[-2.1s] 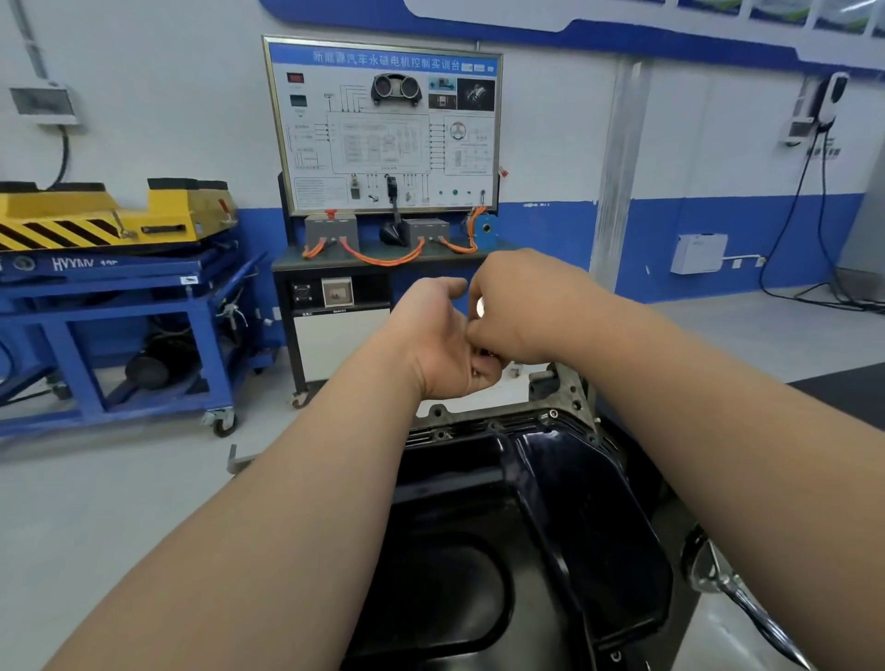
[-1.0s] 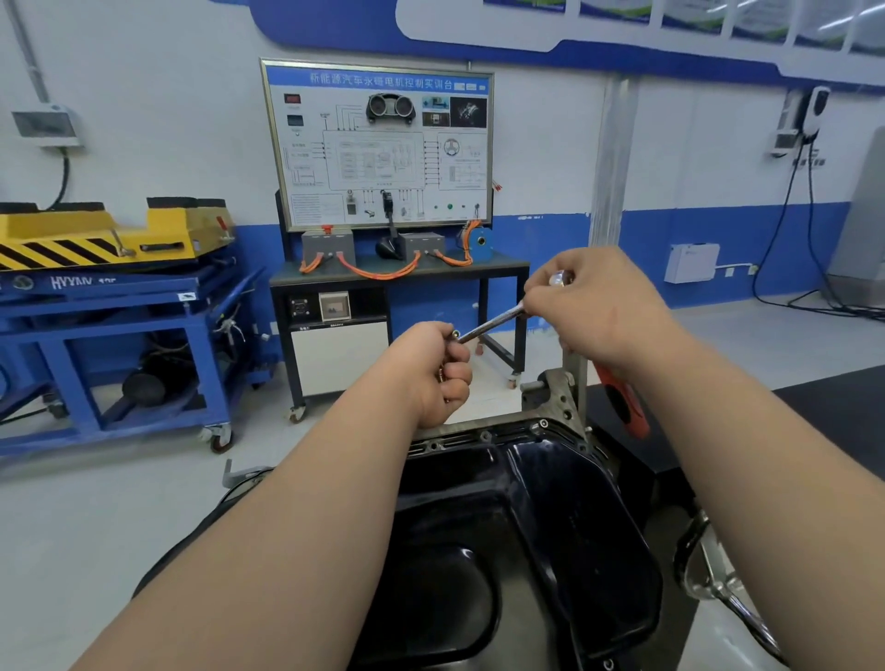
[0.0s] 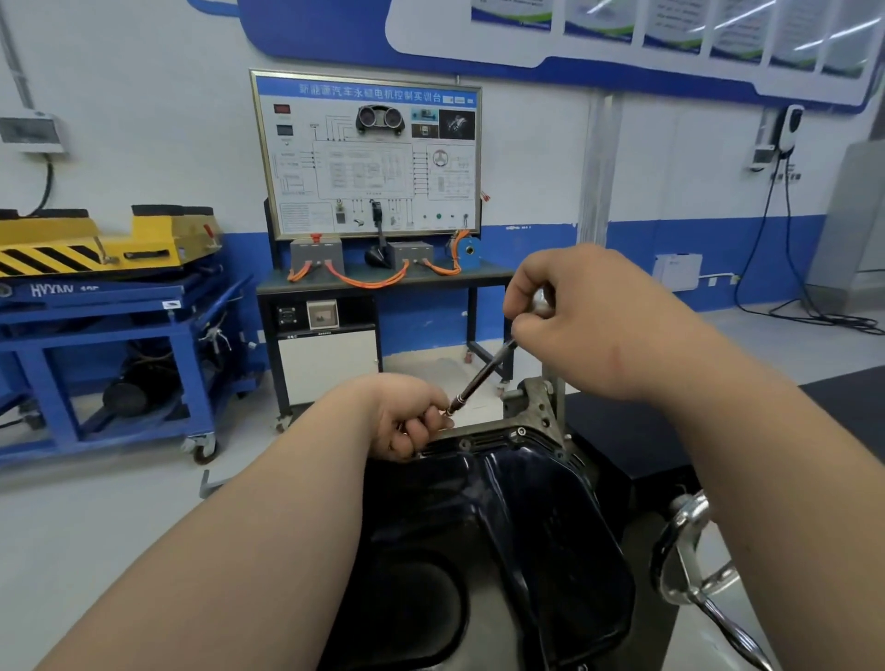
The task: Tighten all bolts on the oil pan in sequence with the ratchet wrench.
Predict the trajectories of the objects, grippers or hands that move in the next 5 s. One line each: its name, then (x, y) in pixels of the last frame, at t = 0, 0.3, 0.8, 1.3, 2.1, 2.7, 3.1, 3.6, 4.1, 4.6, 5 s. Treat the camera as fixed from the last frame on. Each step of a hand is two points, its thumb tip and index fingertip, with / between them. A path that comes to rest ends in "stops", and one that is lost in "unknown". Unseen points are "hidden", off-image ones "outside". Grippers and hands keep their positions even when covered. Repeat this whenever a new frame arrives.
ratchet wrench with red handle: (542, 300) (553, 326) (564, 328) (556, 342) (536, 345) (517, 385) (557, 422) (617, 478) (694, 549) (516, 404) (549, 307)
small silver bolt: (447, 415) (469, 440) stops
left hand: (445, 410)/(447, 424) (456, 438)/(453, 444) (460, 426)/(451, 436) (490, 419)/(486, 416) (527, 400)/(519, 405) (535, 403)/(512, 398) (533, 402)/(525, 401) (533, 414)/(527, 413) (529, 419)/(520, 415) (501, 391)/(502, 388) (388, 414)/(412, 400)
right hand: (519, 311)/(506, 320) (534, 332)/(520, 341) (540, 333)/(528, 337) (527, 327)/(522, 331) (520, 333)/(506, 330) (503, 328)/(505, 326) (510, 344)/(496, 328) (503, 348)/(494, 342) (504, 349)/(511, 352) (512, 345)/(516, 352) (518, 288)/(509, 308)

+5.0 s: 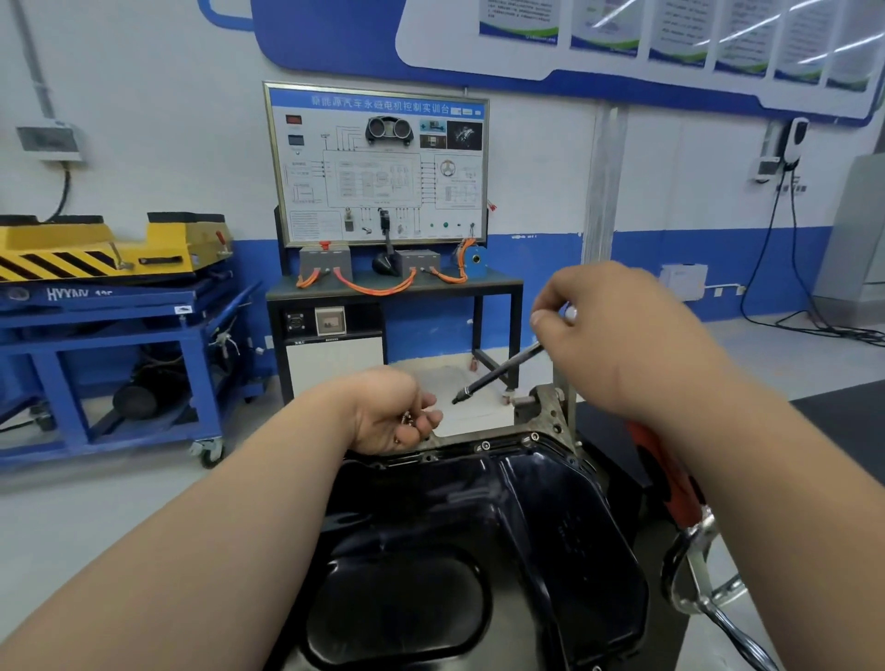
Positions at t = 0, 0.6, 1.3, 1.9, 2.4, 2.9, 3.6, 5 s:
ratchet wrench with red handle: (568, 317) (562, 338) (567, 344) (571, 341) (584, 343) (559, 349) (458, 434) (473, 377)
small silver bolt: (433, 437) (432, 457) (433, 459) (432, 459) (430, 455) (439, 453) (443, 452) (431, 458)
left hand: (406, 418)/(430, 405) (415, 430)/(431, 439) (437, 448)/(430, 460) (433, 452)/(428, 464) (419, 447)/(434, 448) (434, 454)/(444, 452) (426, 448)/(435, 454) (473, 423)/(477, 433)
right hand: (538, 298)/(529, 318) (531, 327)/(529, 350) (534, 337)/(534, 359) (536, 335)/(537, 357) (549, 337)/(549, 361) (524, 342)/(523, 365) (458, 424)/(433, 403) (467, 387)/(477, 370)

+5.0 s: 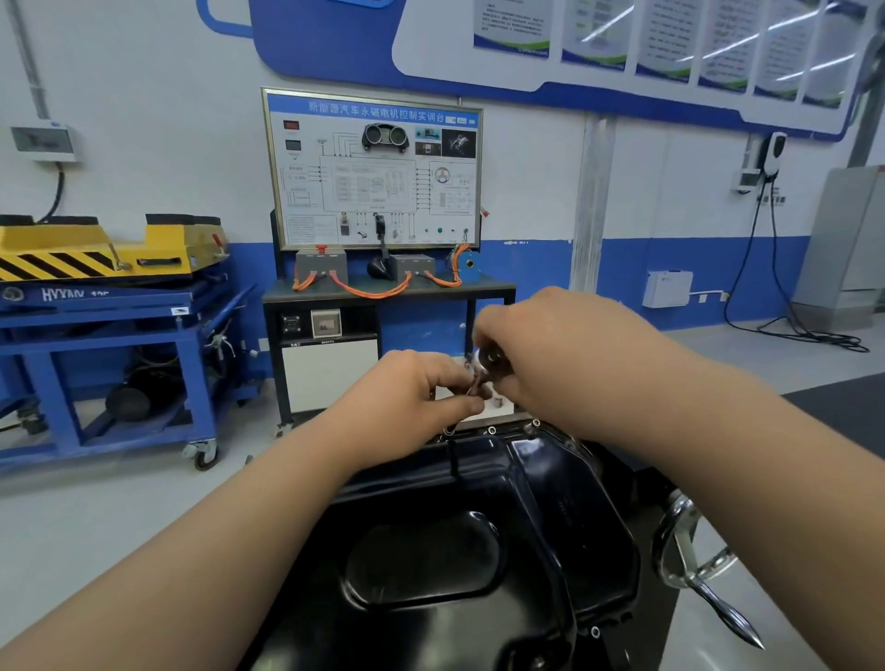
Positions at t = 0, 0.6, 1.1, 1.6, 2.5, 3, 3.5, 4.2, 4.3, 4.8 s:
ratchet wrench with red handle: (488, 360) (483, 361) (469, 364) (489, 356) (508, 321) (501, 326) (505, 328) (480, 315) (477, 316) (535, 310)
small silver bolt: hidden hidden hidden hidden (383, 416) (363, 402) (344, 389) (318, 405) (317, 410) (390, 435)
left hand: (487, 402)/(492, 409) (489, 399)/(476, 394) (468, 394)/(454, 422) (480, 391)/(477, 396) (387, 393)/(393, 382) (337, 367)/(359, 368) (344, 377)/(349, 368) (328, 370)/(325, 403) (321, 387)/(328, 416) (382, 427)/(394, 428)
right hand: (484, 367)/(492, 353) (457, 365)/(516, 364) (433, 372)/(510, 375) (467, 366)/(509, 367) (475, 325)/(484, 341) (466, 328)/(476, 342) (470, 331)/(477, 347) (442, 323)/(451, 340) (440, 324)/(449, 340) (496, 315)/(502, 333)

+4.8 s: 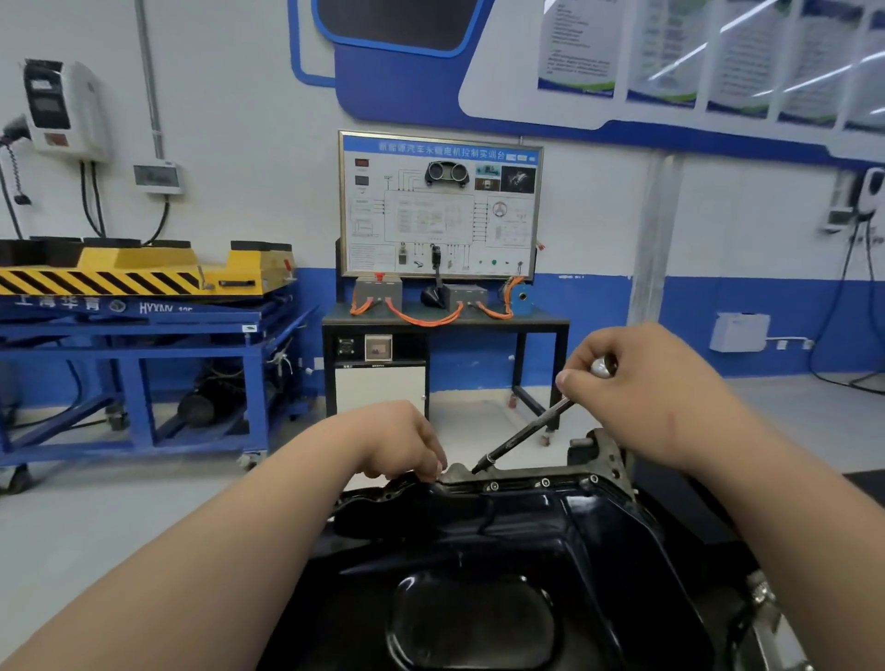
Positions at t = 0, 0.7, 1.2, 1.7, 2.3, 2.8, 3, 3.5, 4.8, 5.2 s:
ratchet wrench with red handle: (603, 367) (607, 387) (568, 394) (550, 403) (568, 392) (473, 478) (500, 452) (491, 416) (636, 645) (477, 456)
left hand: (433, 468)/(445, 471) (447, 479)/(456, 479) (447, 478)/(458, 481) (437, 476)/(447, 486) (447, 470)/(442, 482) (439, 469)/(435, 485) (445, 470)/(447, 484) (482, 460)/(471, 460) (482, 486)/(484, 494) (477, 480)/(484, 477)
right hand: (560, 368)/(566, 388) (562, 386)/(570, 403) (530, 390)/(538, 407) (510, 397)/(522, 414) (524, 388)/(534, 408) (457, 443)/(473, 444) (484, 450)/(468, 434) (468, 432)/(455, 401) (468, 440)/(469, 437) (452, 467)/(475, 444)

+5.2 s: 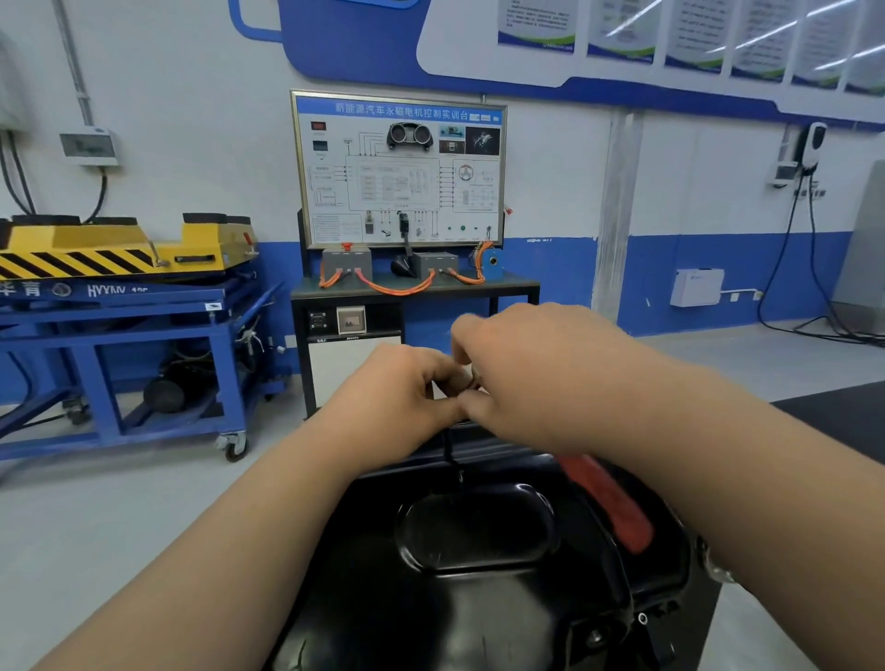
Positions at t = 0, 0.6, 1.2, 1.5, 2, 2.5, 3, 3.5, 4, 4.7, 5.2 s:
ratchet wrench with red handle: (472, 378) (475, 347) (481, 351) (472, 353) (509, 332) (505, 345) (504, 351) (502, 353) (501, 353) (498, 355) (498, 313)
small silver bolt: hidden hidden hidden hidden hidden hidden hidden hidden (363, 398) (385, 429) (382, 428)
left hand: (472, 403)/(478, 400) (463, 379)/(454, 401) (481, 373)/(470, 395) (434, 373)/(456, 369) (368, 405)/(391, 379) (411, 403)/(406, 392) (417, 381)/(394, 414) (385, 393)/(374, 405) (378, 353)/(379, 405) (382, 421)/(385, 430) (377, 428)/(396, 434)
right hand: (449, 386)/(470, 363) (432, 353)/(514, 357) (476, 355)/(497, 352) (443, 351)/(455, 347) (503, 313)/(506, 322) (490, 327)/(495, 336) (486, 333)/(489, 341) (482, 336)/(485, 343) (480, 337)/(482, 343) (478, 338)/(475, 344) (467, 318)/(460, 317)

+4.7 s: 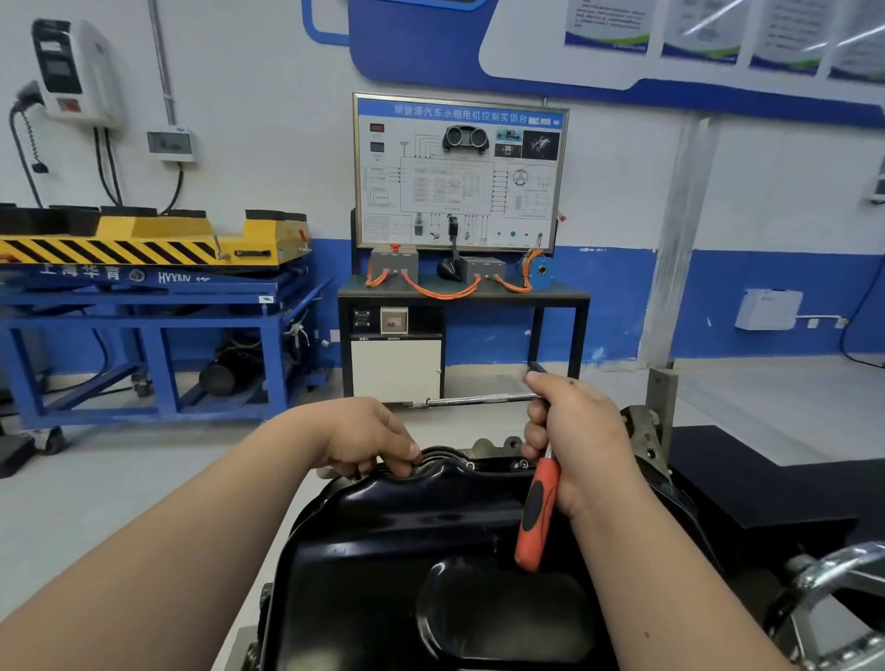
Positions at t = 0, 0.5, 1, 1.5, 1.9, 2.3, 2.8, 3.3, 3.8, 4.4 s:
ratchet wrench with red handle: (545, 398) (550, 355) (519, 328) (509, 356) (494, 362) (486, 383) (471, 380) (437, 420) (417, 427) (414, 442)
left hand: (414, 451)/(416, 461) (408, 459)/(428, 469) (411, 462)/(428, 468) (409, 460)/(428, 463) (406, 462)/(425, 463) (404, 460)/(424, 464) (408, 458)/(425, 461) (401, 454)/(426, 460) (391, 447)/(417, 464) (434, 450)/(445, 453)
right hand: (523, 377)/(520, 383) (514, 357)/(506, 356) (494, 348)/(486, 359) (481, 369)/(476, 378) (468, 379)/(460, 384) (465, 396)/(455, 402) (445, 389)/(436, 392) (403, 399)/(404, 394) (400, 403)/(386, 386) (407, 394)/(405, 379)

